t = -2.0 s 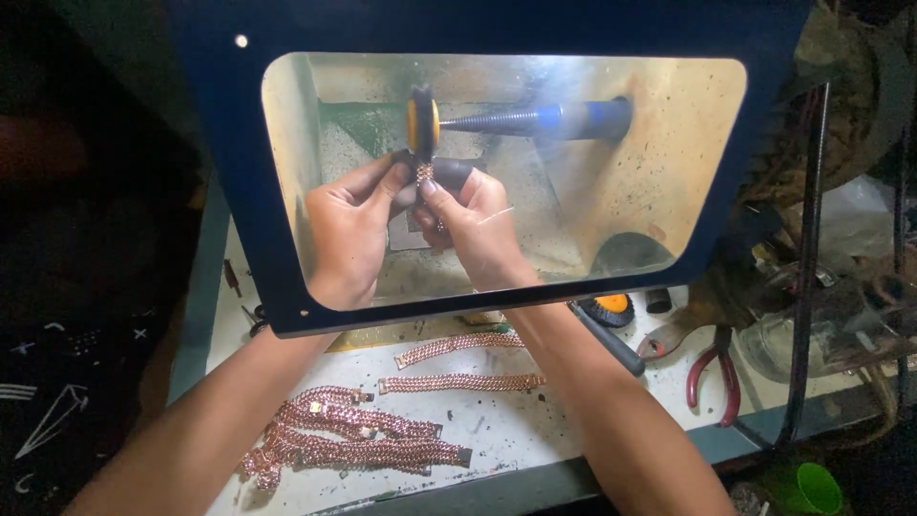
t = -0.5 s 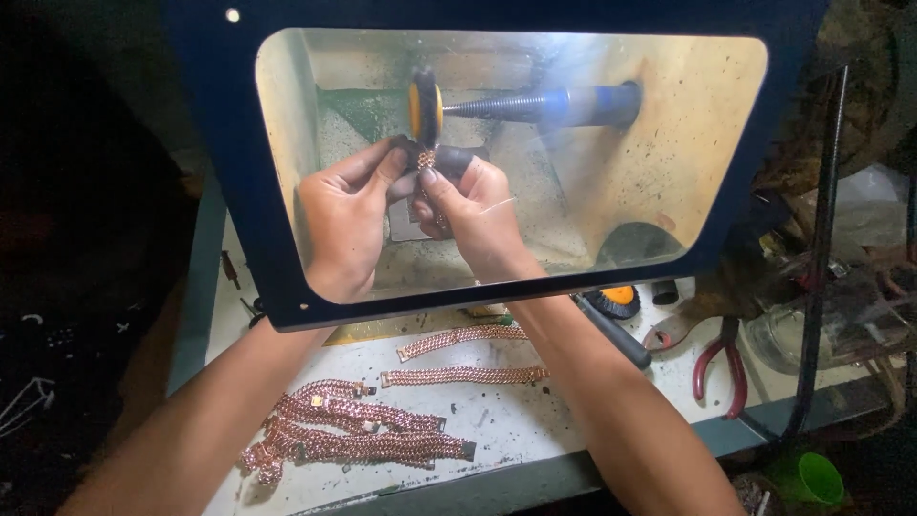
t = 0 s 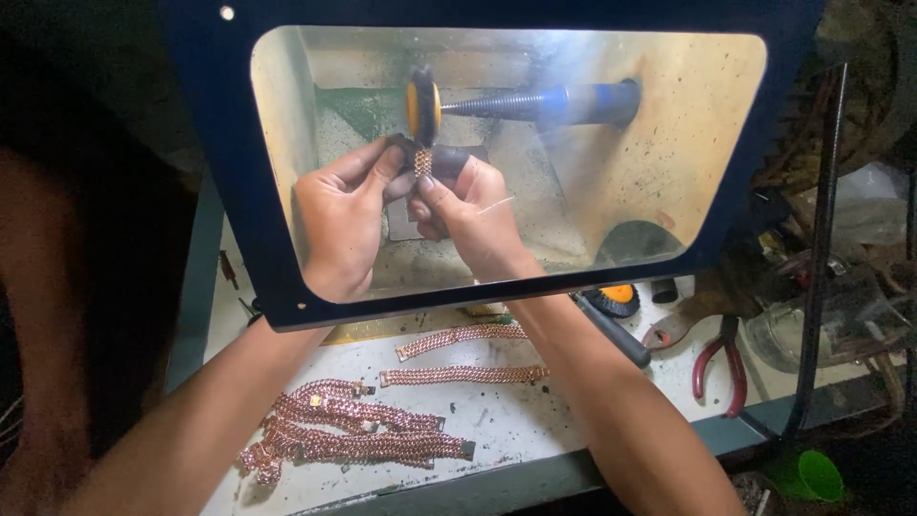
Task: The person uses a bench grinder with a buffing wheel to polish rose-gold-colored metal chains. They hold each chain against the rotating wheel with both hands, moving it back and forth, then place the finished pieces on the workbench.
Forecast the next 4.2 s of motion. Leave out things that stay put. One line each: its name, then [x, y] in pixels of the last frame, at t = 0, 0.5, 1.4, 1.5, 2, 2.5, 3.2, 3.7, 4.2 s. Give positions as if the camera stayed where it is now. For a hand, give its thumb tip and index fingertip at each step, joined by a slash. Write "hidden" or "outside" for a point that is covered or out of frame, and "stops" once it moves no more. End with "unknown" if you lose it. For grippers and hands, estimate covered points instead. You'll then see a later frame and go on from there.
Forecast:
left hand: [403, 142]/[398, 132] [400, 141]/[396, 129] [408, 139]/[403, 131] [408, 141]/[399, 130] [401, 142]/[393, 132] [405, 138]/[399, 129] [406, 141]/[403, 131] [405, 146]/[398, 129] [411, 169]/[394, 143]
right hand: [411, 171]/[403, 177] [414, 168]/[406, 175] [412, 165]/[403, 178] [410, 159]/[398, 176] [412, 162]/[402, 179] [416, 157]/[411, 183] [415, 155]/[423, 182] [409, 151]/[418, 176] [414, 170]/[417, 189]

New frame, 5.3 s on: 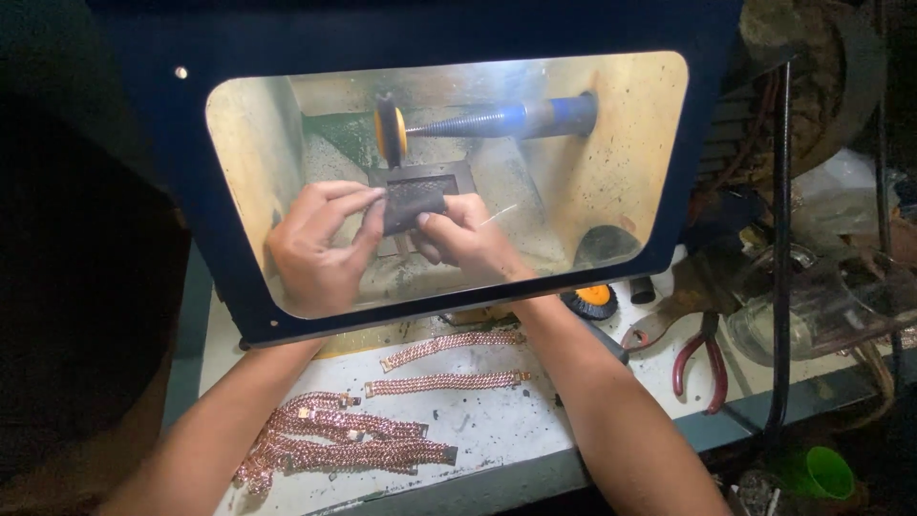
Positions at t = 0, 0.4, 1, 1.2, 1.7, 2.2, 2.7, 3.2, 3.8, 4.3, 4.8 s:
rose-gold chain bracelet: [403, 247] [397, 209] [394, 181] [392, 183] [390, 180] [389, 178] [392, 181] [389, 176] [391, 172] [390, 174] [391, 181]
black cylindrical backing piece: [414, 204] [406, 200] [404, 174] [402, 176] stops
left hand: [382, 198]/[382, 194] [390, 195]/[383, 182] [381, 171]/[378, 161] [384, 167]/[379, 155] [381, 168]/[379, 157] [378, 166]/[378, 157] stops
right hand: [406, 212]/[413, 241] [380, 221]/[371, 210] [374, 188]/[373, 191] [375, 192]/[371, 192] [380, 176]/[365, 196] [380, 180]/[368, 199] [373, 188]/[366, 198] [379, 178]/[367, 202] [378, 175]/[367, 200] [377, 176]/[366, 200] [377, 189]/[365, 195]

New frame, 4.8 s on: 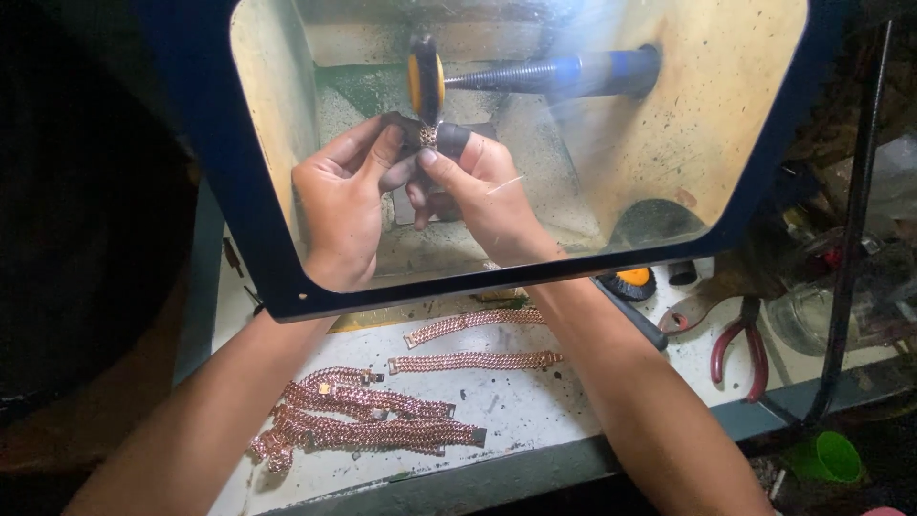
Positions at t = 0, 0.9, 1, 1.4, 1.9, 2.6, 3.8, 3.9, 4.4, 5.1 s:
rose-gold chain bracelet: [428, 139] [428, 134] [430, 136] [424, 128] [428, 137] [439, 146] [422, 167] [426, 158] [432, 137] [428, 135]
black cylindrical backing piece: [434, 135] [435, 134] [435, 136] [432, 130] [435, 137] [446, 149] [439, 159] [444, 157] [447, 135] [446, 133]
left hand: [412, 116]/[408, 107] [403, 128]/[397, 110] [406, 131]/[398, 110] [401, 129]/[399, 108] [407, 138]/[402, 113] [422, 156]/[415, 126] [411, 141]/[413, 140] [407, 131]/[416, 133] [425, 140]/[413, 119] [422, 137]/[406, 115]
right hand: [413, 148]/[397, 154] [417, 135]/[424, 163] [417, 138]/[424, 165] [417, 130]/[423, 151] [418, 150]/[406, 149] [433, 173]/[427, 176] [416, 192]/[408, 174] [420, 174]/[415, 163] [427, 140]/[415, 137] [426, 136]/[415, 135]

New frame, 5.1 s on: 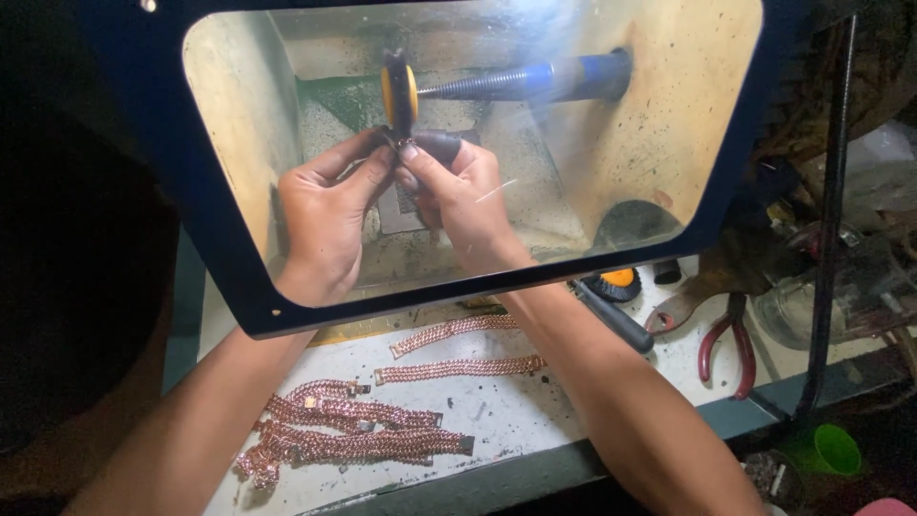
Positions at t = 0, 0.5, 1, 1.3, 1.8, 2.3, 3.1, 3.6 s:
left hand: [399, 149]/[383, 128] [402, 173]/[376, 129] [402, 144]/[385, 125] [395, 143]/[381, 126] [391, 143]/[379, 130] [382, 147]/[379, 126] stops
right hand: [401, 148]/[391, 147] [401, 167]/[389, 159] [402, 152]/[389, 145] [402, 157]/[386, 148] [398, 164]/[384, 155] stops

